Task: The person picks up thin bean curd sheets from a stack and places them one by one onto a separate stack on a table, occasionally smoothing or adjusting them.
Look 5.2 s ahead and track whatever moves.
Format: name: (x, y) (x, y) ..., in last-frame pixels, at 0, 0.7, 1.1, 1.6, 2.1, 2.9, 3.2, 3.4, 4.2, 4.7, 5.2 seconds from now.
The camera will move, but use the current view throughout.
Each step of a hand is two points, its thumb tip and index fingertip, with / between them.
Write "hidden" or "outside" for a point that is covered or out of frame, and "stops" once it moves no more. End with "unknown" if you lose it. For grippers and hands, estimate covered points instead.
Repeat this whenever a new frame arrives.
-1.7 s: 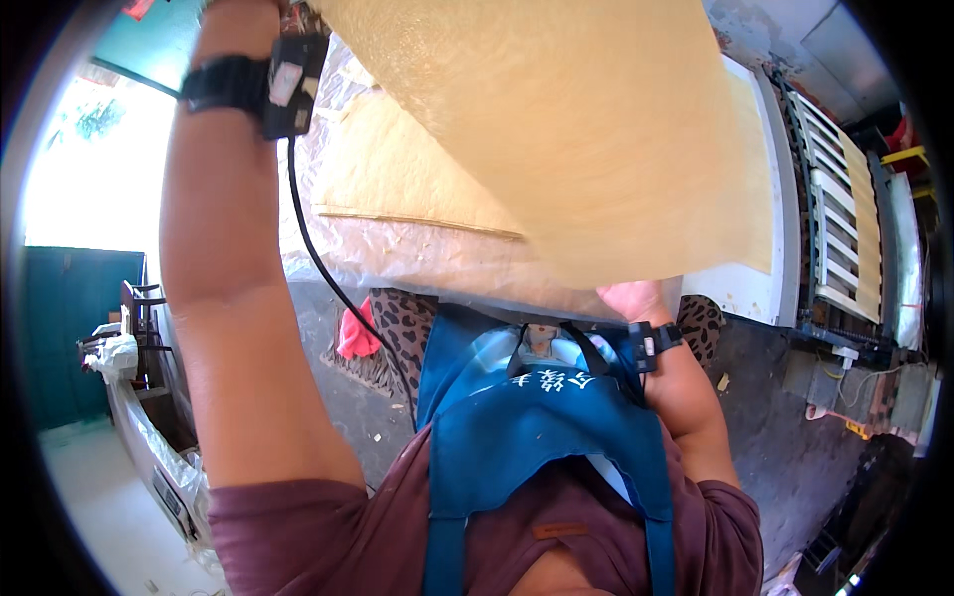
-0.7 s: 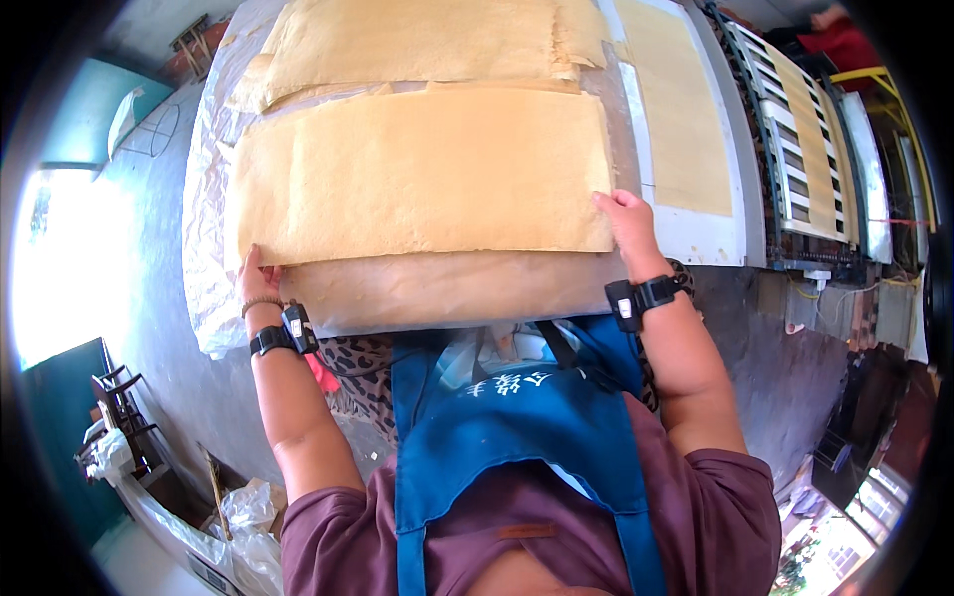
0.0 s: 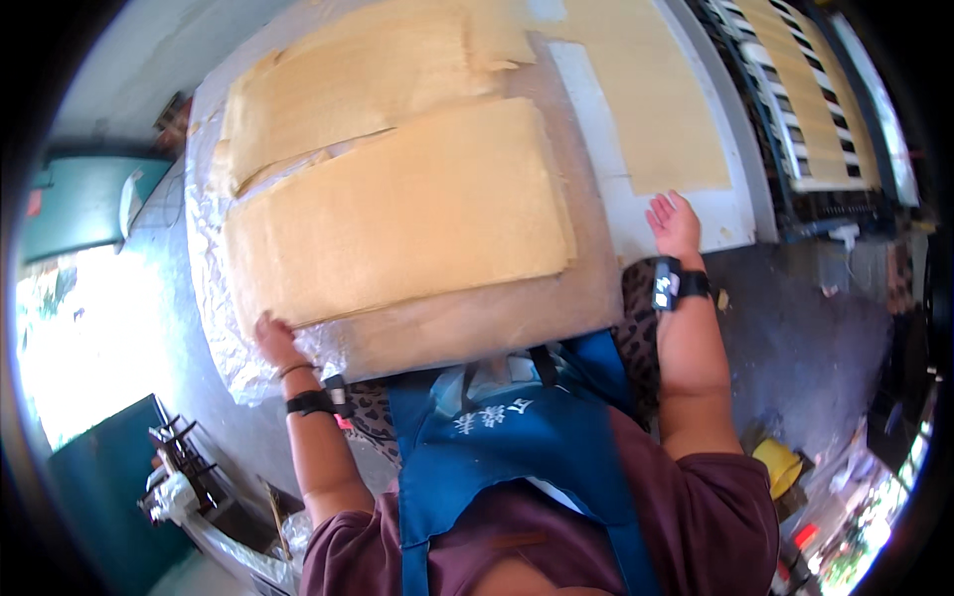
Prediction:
wrinkled torn bean curd sheet: (380, 67) (380, 67) (360, 83) (293, 79) (341, 143) (355, 230) (355, 230) (355, 230) (355, 230) (355, 230) hidden
long smooth bean curd sheet: (656, 89) (656, 89) (656, 89) (656, 89) (656, 89) (656, 89) (656, 89) (645, 94) (730, 219) (474, 64) (367, 241)
left hand: (269, 310)/(275, 307) (297, 300)/(309, 297) (303, 304)/(314, 298) (281, 271)/(308, 250) (215, 253)/(219, 237) (248, 333)/(253, 332) (282, 306)/(276, 295) (309, 273)/(303, 259) (679, 229)/(703, 168) (135, 116)/(149, 92) (246, 308)/(249, 310)
right hand: (669, 186)/(662, 184) (438, 43)/(455, 53) (425, 29)/(447, 25) (229, 10)/(244, 4) (414, 86)/(421, 60) (566, 167)/(569, 153) (697, 193)/(678, 201) (689, 167)/(667, 175) (795, 206)/(782, 180) (711, 185)/(706, 182) (469, 281)/(448, 222)

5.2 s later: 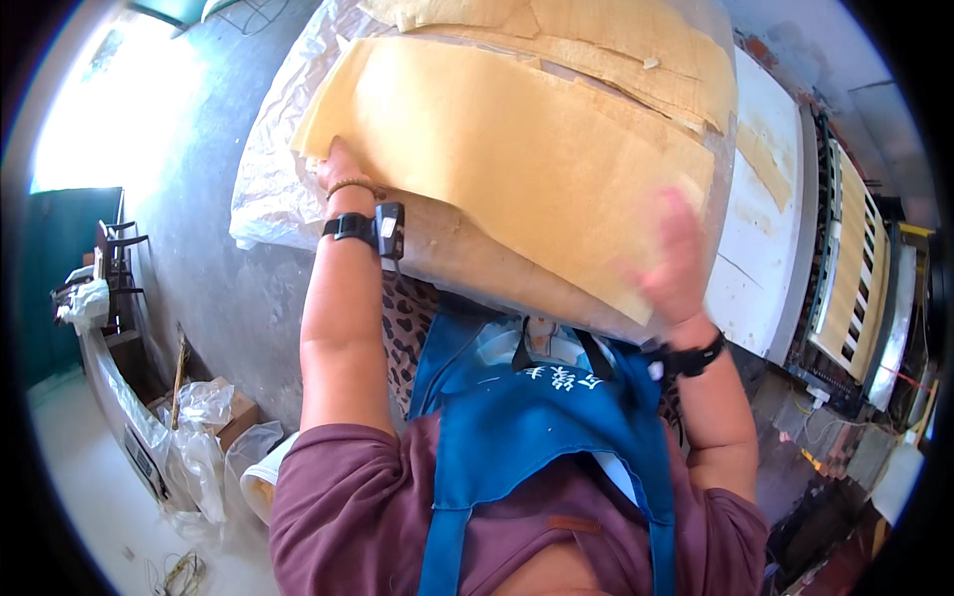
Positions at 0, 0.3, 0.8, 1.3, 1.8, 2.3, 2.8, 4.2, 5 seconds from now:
long smooth bean curd sheet: (507, 156) (496, 129) (497, 98) (511, 145) (495, 142) (486, 79) (598, 78) (524, 178) (524, 178)
left hand: (340, 129)/(335, 134) (324, 72)/(321, 71) outside (347, 125)/(344, 134) (395, 120)/(391, 118) (578, 230)/(548, 191) (304, 68)/(303, 61) (590, 47)/(592, 11) (424, 12)/(427, 24)
right hand: (628, 254)/(655, 201) (579, 304)/(588, 243) (652, 250)/(610, 234) (674, 243)/(664, 245) (572, 156)/(569, 119) outside (811, 123)/(793, 89) (714, 197)/(708, 193) (682, 55)/(671, 68)

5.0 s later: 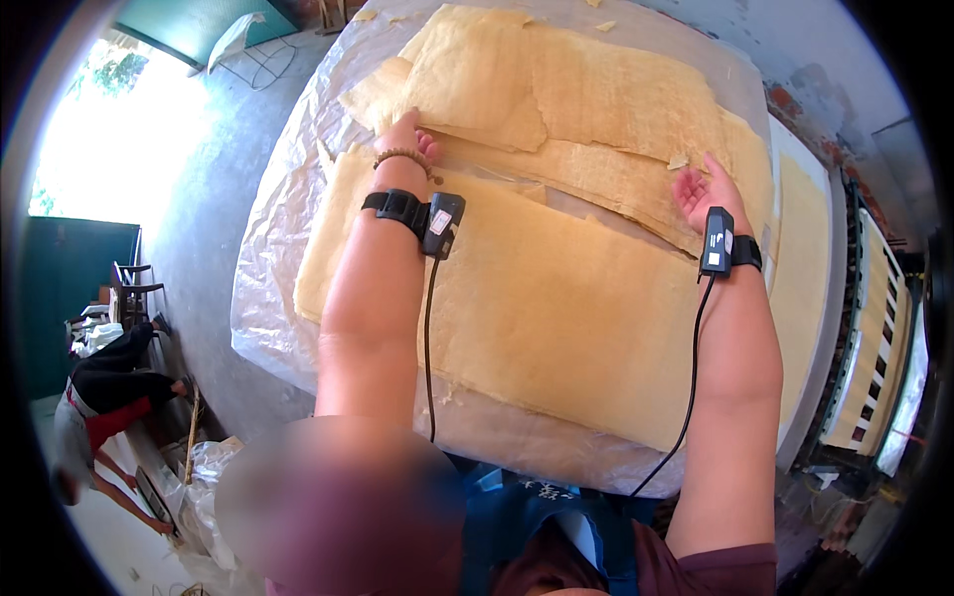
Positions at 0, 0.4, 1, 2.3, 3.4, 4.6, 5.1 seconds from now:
cracked ragged bean curd sheet: (552, 89) (556, 89) (545, 84) (528, 279) (510, 276) (510, 276) hidden
long smooth bean curd sheet: (797, 276) (797, 276) (797, 276) (797, 276) (768, 325) (597, 244) (533, 328)
left hand: (407, 109)/(412, 123) (413, 105)/(420, 121) (410, 105)/(419, 121) (382, 306)/(393, 278) (583, 400)/(610, 379) (374, 257)/(366, 212) (342, 266)/(339, 252)
right hand: (705, 152)/(691, 167) (685, 161)/(669, 168) (691, 113)/(683, 120) (602, 399)/(581, 416) (769, 387)/(761, 383) (515, 460)/(507, 356) (619, 475)/(622, 458)

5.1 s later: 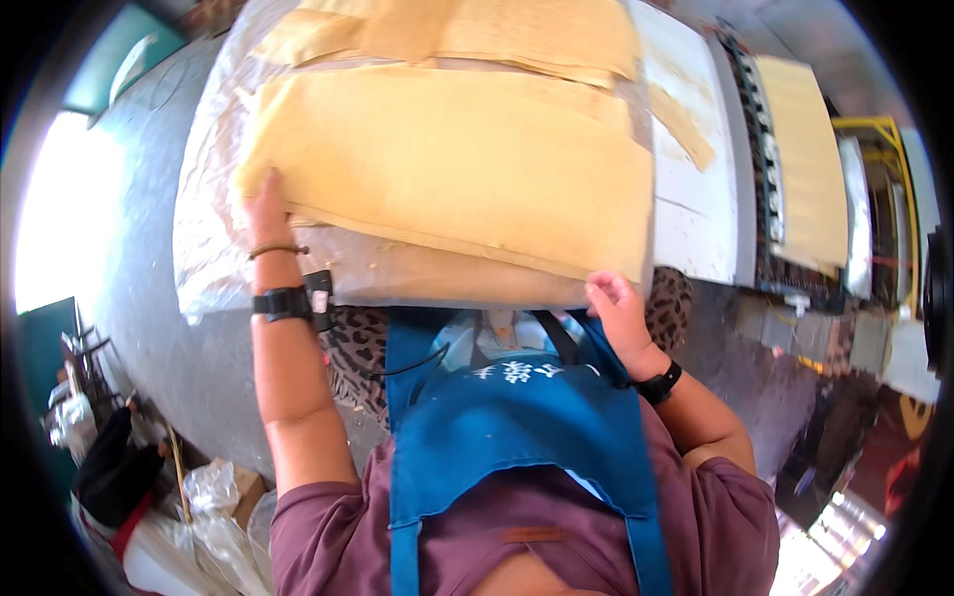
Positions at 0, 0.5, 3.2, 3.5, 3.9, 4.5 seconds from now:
long smooth bean curd sheet: (455, 164) (432, 113) (458, 149) (462, 144) (456, 155) (456, 155)
left hand: (274, 164)/(270, 159) (190, 110)/(192, 99) (257, 181)/(258, 180) (272, 182)/(269, 190) (240, 223)/(249, 231) (496, 230)/(509, 198)
right hand: (585, 289)/(582, 278) (620, 244)/(602, 241) (621, 177)/(628, 148) (612, 170)/(635, 144) (648, 173)/(644, 167) (610, 245)/(611, 234)

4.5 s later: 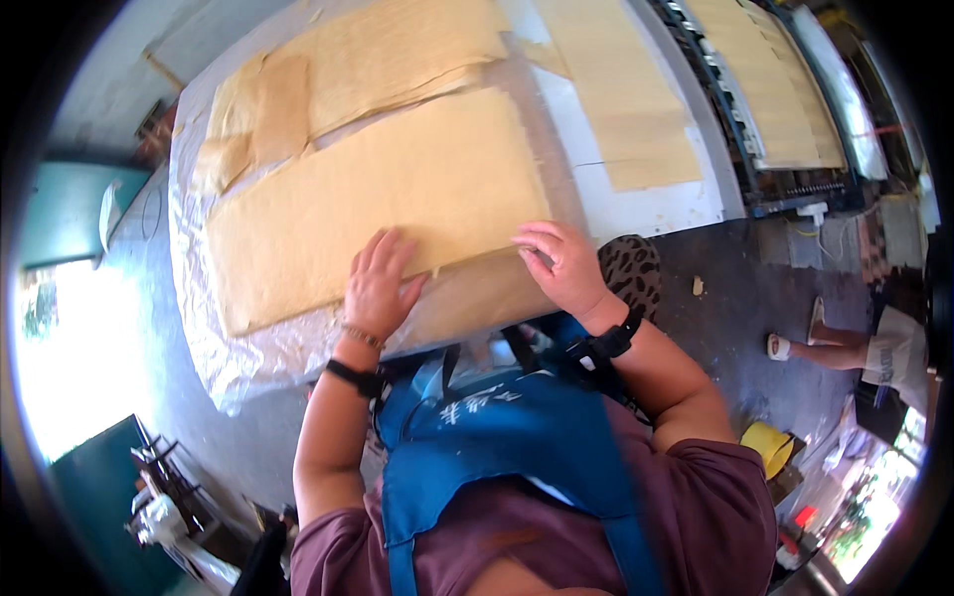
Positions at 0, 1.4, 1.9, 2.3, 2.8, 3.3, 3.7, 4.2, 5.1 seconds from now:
rectangular bean curd piece: (280, 107) (316, 93) (319, 83) (348, 90) (486, 163) (515, 164) stops
jagged bean curd piece: hidden hidden hidden (309, 86) (188, 201) (332, 213) (442, 181) stops
crumpled bean curd scrap: (221, 161) (221, 161) (221, 161) (242, 160) (277, 160) (275, 171) (287, 162) (267, 151) (302, 240)
left hand: (421, 273)/(419, 240) (299, 103)/(293, 120) (312, 79)/(311, 92) (293, 94)/(305, 86) (202, 228)/(207, 215) (327, 235)/(332, 231) (352, 232)/(325, 205) (366, 235)/(345, 206) (281, 277)/(266, 283)
right hand: (534, 249)/(529, 237) (386, 57)/(385, 70) (391, 49)/(393, 61) (389, 38)/(382, 34) (499, 128)/(497, 118) (389, 186)/(397, 176) (328, 124)/(344, 113) (282, 115)/(298, 101) (402, 188)/(399, 186)

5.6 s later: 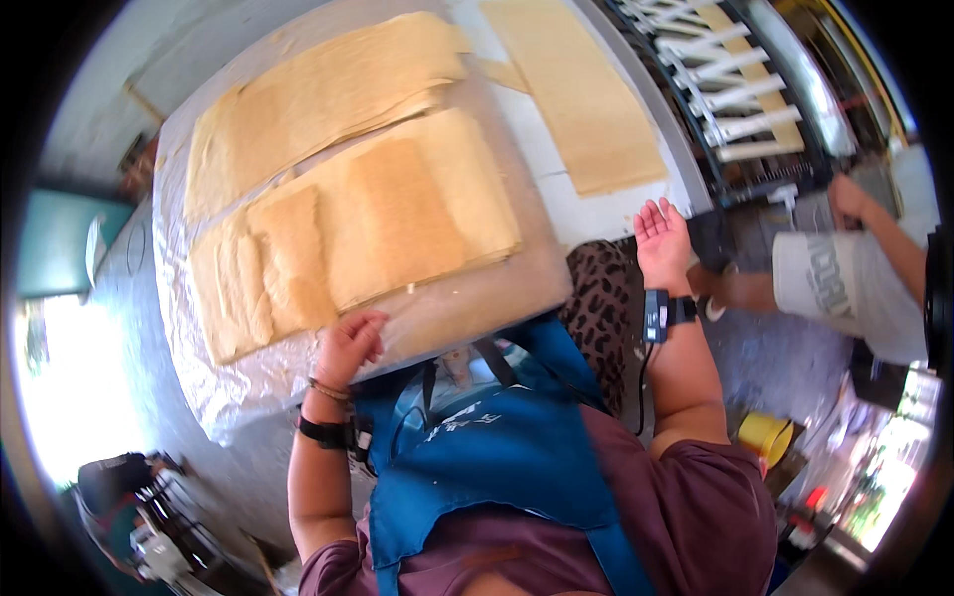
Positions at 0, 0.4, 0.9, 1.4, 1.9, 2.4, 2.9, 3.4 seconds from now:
long smooth bean curd sheet: (574, 92) (574, 92) (595, 110) (632, 118) (706, 101) (317, 187) (318, 256) (340, 240)
left hand: (372, 318)/(379, 319) (400, 322)/(403, 328) (400, 326)/(404, 333) (480, 256)/(479, 197) (664, 39)/(638, 37) (131, 288)/(137, 278) (202, 337)/(211, 345) (272, 301)/(255, 288)
right hand: (668, 202)/(656, 197) (647, 179)/(633, 193) (633, 162)/(626, 167) (675, 168)/(667, 165) (690, 232)/(674, 216) (573, 116)/(567, 106) (476, 156)/(491, 129) (484, 146)/(496, 135)

